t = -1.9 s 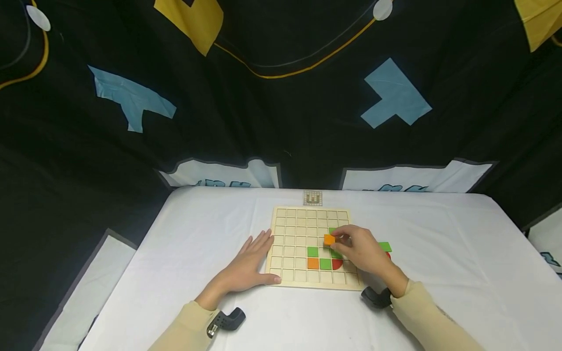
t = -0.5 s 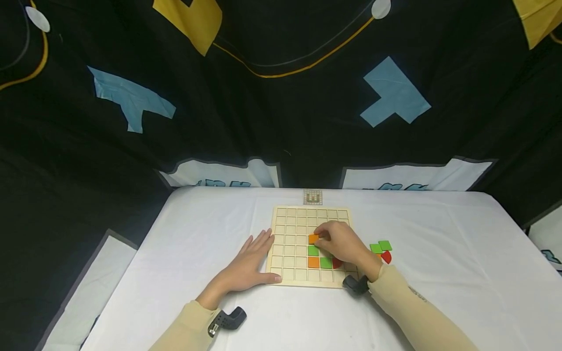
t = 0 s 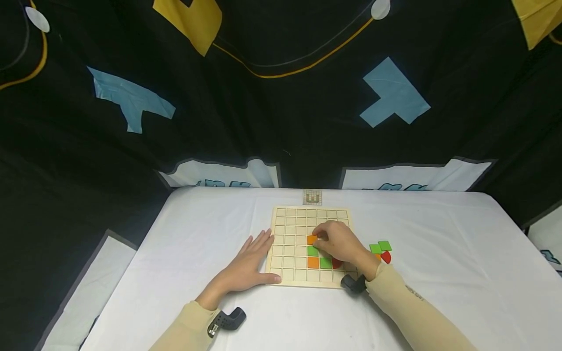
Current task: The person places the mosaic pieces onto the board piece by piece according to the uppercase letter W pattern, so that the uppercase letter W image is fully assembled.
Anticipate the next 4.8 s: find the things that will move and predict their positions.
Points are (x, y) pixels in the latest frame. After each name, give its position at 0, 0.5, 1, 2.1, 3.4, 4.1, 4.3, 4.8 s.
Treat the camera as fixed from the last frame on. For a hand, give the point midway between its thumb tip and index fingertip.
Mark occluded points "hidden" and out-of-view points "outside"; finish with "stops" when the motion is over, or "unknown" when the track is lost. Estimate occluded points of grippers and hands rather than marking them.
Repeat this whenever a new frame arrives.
right hand: (307, 238) (306, 239) (317, 236) (373, 237) (380, 244) stops

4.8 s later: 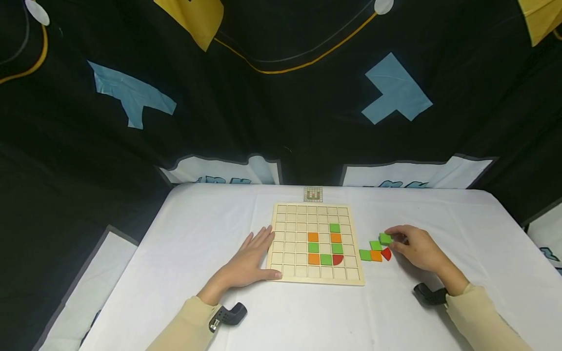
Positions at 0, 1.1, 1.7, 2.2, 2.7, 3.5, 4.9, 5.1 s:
green square tile: (385, 239) (356, 239) (336, 247) (322, 253) (309, 256) (303, 258) stops
right hand: (379, 238) (351, 240) (332, 245) (317, 252) (304, 254) (298, 255) (304, 254) (316, 250)

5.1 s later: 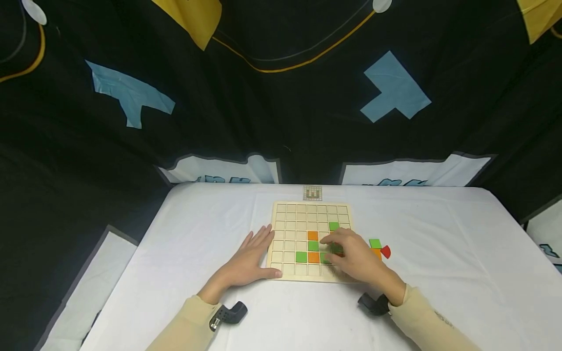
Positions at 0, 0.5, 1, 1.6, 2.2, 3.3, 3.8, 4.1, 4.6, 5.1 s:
red quarter-circle tile: (386, 252) (386, 252) (386, 252) (386, 252) (387, 252) (390, 251) (387, 247) (380, 247) (353, 248) (328, 250)
right hand: (316, 249) (352, 243) (375, 242) (377, 250) (378, 253) (378, 253) (375, 250) (367, 248) (342, 249) (318, 251)

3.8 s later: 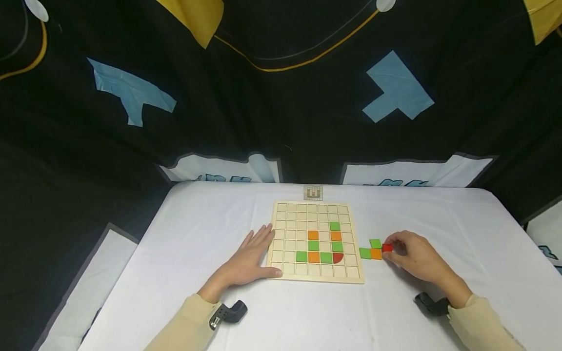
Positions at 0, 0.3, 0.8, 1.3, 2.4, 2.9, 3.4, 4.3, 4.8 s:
red quarter-circle tile: (387, 248) (380, 247) (353, 248) (328, 250) (296, 251) (290, 254) stops
right hand: (376, 250) (368, 248) (343, 249) (318, 250) (286, 253) stops

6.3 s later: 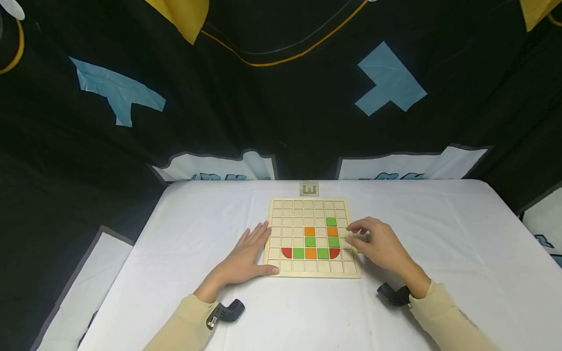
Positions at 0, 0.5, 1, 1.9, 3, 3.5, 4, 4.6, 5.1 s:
green square tile: (372, 238) (372, 238) (372, 238) (372, 238) (356, 230) (336, 230) (313, 235) (298, 239) (290, 242)
right hand: (339, 235) (367, 235) (368, 235) (366, 237) (351, 229) (331, 230) (307, 235) (292, 239) (285, 240)

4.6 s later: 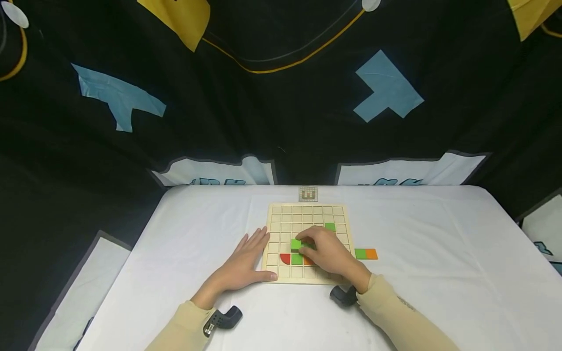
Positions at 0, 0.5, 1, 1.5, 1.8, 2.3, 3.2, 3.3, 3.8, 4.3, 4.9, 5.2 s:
green square tile: (296, 244) (288, 247) stops
orange square tile: (371, 253) (371, 253) (371, 253) (371, 253) (371, 253) (371, 253) (371, 253) (371, 253) (371, 253) (371, 253) (369, 245) (360, 240)
right hand: (290, 243) (283, 245) (280, 245) (280, 245) (281, 245) (300, 239) (355, 241) (357, 242) (363, 250) (364, 252) (362, 244) (352, 240)

